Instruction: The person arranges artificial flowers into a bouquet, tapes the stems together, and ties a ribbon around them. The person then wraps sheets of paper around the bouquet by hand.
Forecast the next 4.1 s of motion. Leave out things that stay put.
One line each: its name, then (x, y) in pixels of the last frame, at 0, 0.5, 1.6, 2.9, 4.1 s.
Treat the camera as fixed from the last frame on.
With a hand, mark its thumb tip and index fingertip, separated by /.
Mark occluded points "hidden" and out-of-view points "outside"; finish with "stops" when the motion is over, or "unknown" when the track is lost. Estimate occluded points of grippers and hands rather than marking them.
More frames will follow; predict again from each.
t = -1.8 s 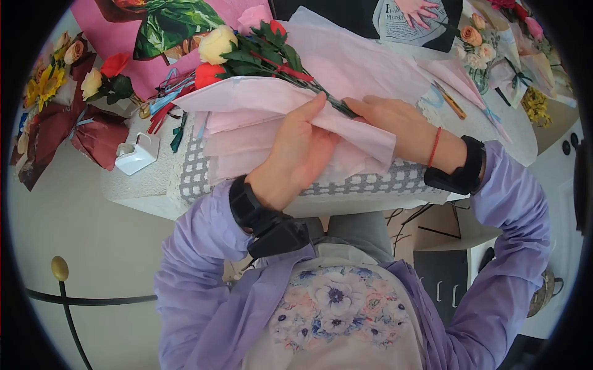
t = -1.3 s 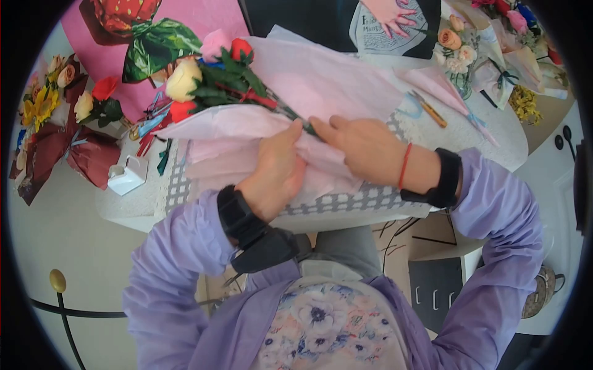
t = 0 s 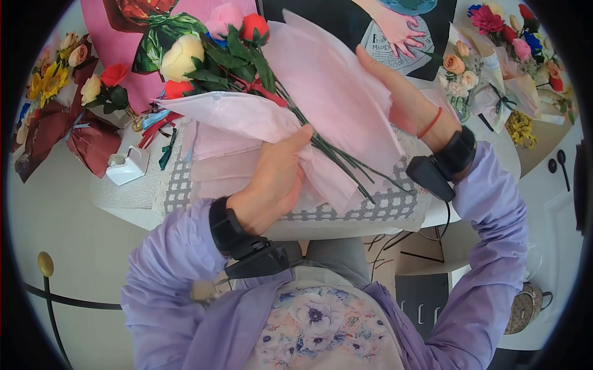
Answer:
bunch of multicolored artificial roses: (235, 70) outside outside outside outside
pale pink wrapping paper sheet: (301, 106) (298, 10) outside outside outside
left hand: (306, 124)/(311, 121) (293, 49)/(290, 35) (316, 21)/(316, 28) (337, 46)/(334, 50) (332, 36)/(334, 30)
right hand: (355, 57)/(339, 72) (395, 9)/(371, 4) (356, 4)/outside (347, 10)/(345, 2) outside

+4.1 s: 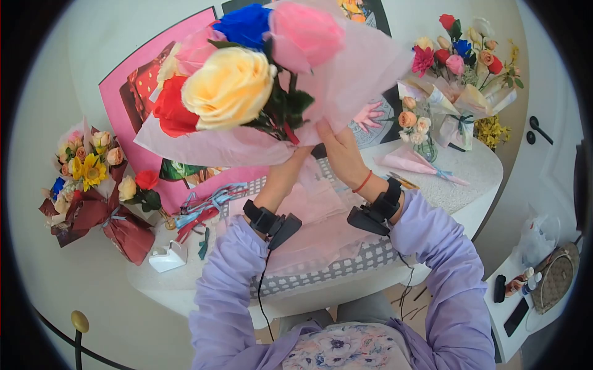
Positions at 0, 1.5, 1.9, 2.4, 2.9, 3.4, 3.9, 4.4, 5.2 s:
bunch of multicolored artificial roses: (258, 81) (249, 79) (256, 73) (242, 81) (227, 88) (266, 82) (279, 111) (299, 136) (360, 186)
pale pink wrapping paper sheet: (320, 102) (313, 104) (313, 108) (302, 109) (295, 107) (331, 100) (293, 14) (324, 27) (292, 116)
left hand: (308, 146)/(308, 140) (318, 147)/(318, 146) (316, 152)/(322, 142) (289, 133)/(314, 130) (304, 131)/(314, 132) (320, 144)/(319, 139) (314, 151)/(316, 139) (308, 166)/(311, 154) (295, 183)/(299, 170)
right hand: (318, 123)/(312, 115) (300, 155)/(293, 139) (315, 143)/(312, 135) (312, 147)/(314, 144) (312, 146)/(319, 138) (312, 136)/(317, 135) (358, 114)/(350, 108) (418, 81)/(411, 76) (446, 68)/(440, 51)

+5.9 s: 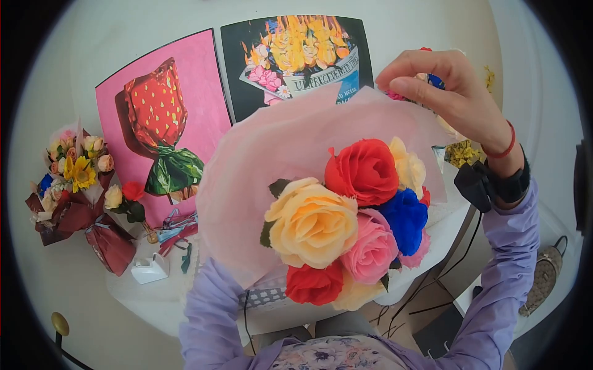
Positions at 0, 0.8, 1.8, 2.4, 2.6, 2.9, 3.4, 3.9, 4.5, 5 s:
bunch of multicolored artificial roses: (350, 220) (358, 213) (373, 197) (380, 200) (384, 202) (383, 199) (363, 187) (289, 147) (247, 140) (240, 114)
pale pink wrapping paper sheet: (296, 146) (288, 135) (299, 129) (307, 139) (297, 161) (289, 161) (296, 122) (330, 71) (352, 102) (313, 121)
left hand: (281, 206)/(285, 195) (284, 206)/(287, 195) (295, 220)/(297, 209) (305, 222)/(308, 210) (323, 215)/(324, 203) (328, 219)/(328, 201) (323, 210)/(332, 192) (277, 211)/(281, 203) (289, 186)/(288, 187) (303, 179)/(302, 178)
right hand: (395, 89)/(386, 83) (366, 81)/(355, 75) (308, 99)/(282, 71) (244, 137)/(239, 129) (245, 151)/(242, 148) (246, 136)/(245, 137) (280, 75)/(271, 63) (381, 96)/(384, 86) (383, 94)/(392, 93) (343, 155)/(343, 155)

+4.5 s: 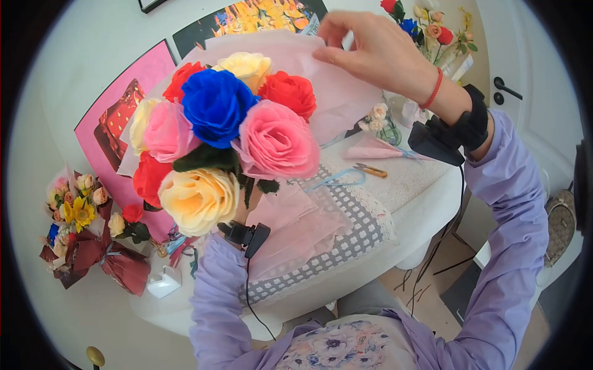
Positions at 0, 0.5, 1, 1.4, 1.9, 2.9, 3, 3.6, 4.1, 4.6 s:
bunch of multicolored artificial roses: (218, 137) (200, 115) (201, 117) (200, 117) (207, 113) (206, 115) (205, 116) (212, 116) (216, 113) (210, 115)
pale pink wrapping paper sheet: (306, 69) (276, 99) (273, 110) (266, 121) (272, 106) (271, 120) (271, 120) (273, 128) stops
left hand: (271, 171)/(270, 172) (280, 161)/(280, 160) (277, 155)/(281, 160) (265, 149)/(282, 156) (268, 149)/(280, 146) (266, 149)/(287, 153) (265, 148)/(286, 153) (270, 149)/(288, 145) (276, 151)/(283, 145) (275, 150)/(272, 142)
right hand: (325, 50)/(337, 46) (299, 128)/(302, 128) (281, 134)/(284, 137) (285, 134)/(289, 137) (285, 151)/(285, 136) (292, 139)/(293, 122) (295, 140)/(292, 127) (302, 149)/(294, 143) (305, 154)/(297, 147) (296, 148)/(308, 140)

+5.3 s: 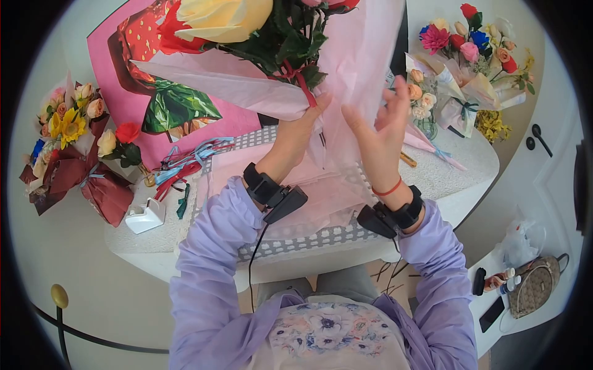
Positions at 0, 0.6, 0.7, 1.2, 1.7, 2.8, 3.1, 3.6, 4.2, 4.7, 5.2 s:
bunch of multicolored artificial roses: (267, 33) (271, 40) (273, 39) (274, 40) (268, 29) (289, 33) (307, 28) (307, 32) (293, 100) (306, 106) hidden
pale pink wrapping paper sheet: (338, 74) (347, 70) (349, 70) (351, 66) (342, 67) (363, 68) (379, 69) (370, 87) (388, 12) (389, 5) outside
left hand: (327, 97)/(319, 88) (328, 104)/(331, 98) (327, 104)/(330, 99) (328, 100)/(335, 100) (328, 101)/(326, 101) (341, 125)/(345, 126) (346, 131)/(347, 129) (342, 126)/(345, 124) (275, 132)/(288, 128) (273, 147)/(286, 139) unknown
right hand: (353, 107)/(384, 78) (341, 107)/(337, 90) (339, 105)/(339, 87) (340, 104)/(349, 86) (364, 85)/(352, 90) (372, 85)/(364, 76) (387, 69)/(384, 61) (404, 57)/(399, 54) (451, 63)/(451, 60) (462, 29)/(461, 27) (453, 16)/(449, 5)

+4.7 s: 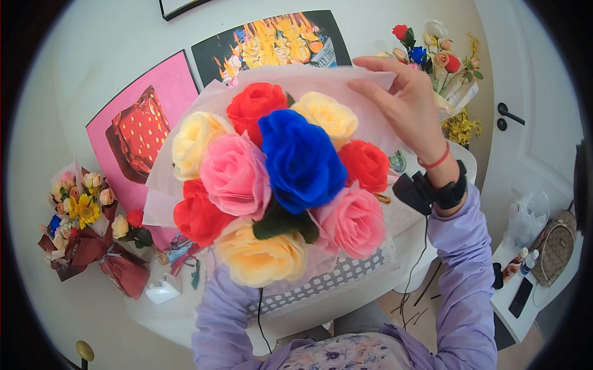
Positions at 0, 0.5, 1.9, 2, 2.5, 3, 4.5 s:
bunch of multicolored artificial roses: (278, 180) hidden (307, 203) (308, 202) (300, 190) (291, 171) (257, 201)
pale pink wrapping paper sheet: (310, 81) (271, 90) (279, 100) (280, 98) (264, 93) (250, 81) (198, 139)
right hand: (358, 83)/(363, 77) (340, 83)/(340, 69) (307, 72)/(309, 78) (311, 73)/(312, 81) (293, 78)/(304, 74) (285, 63)/(310, 59) (282, 174)/(278, 172)

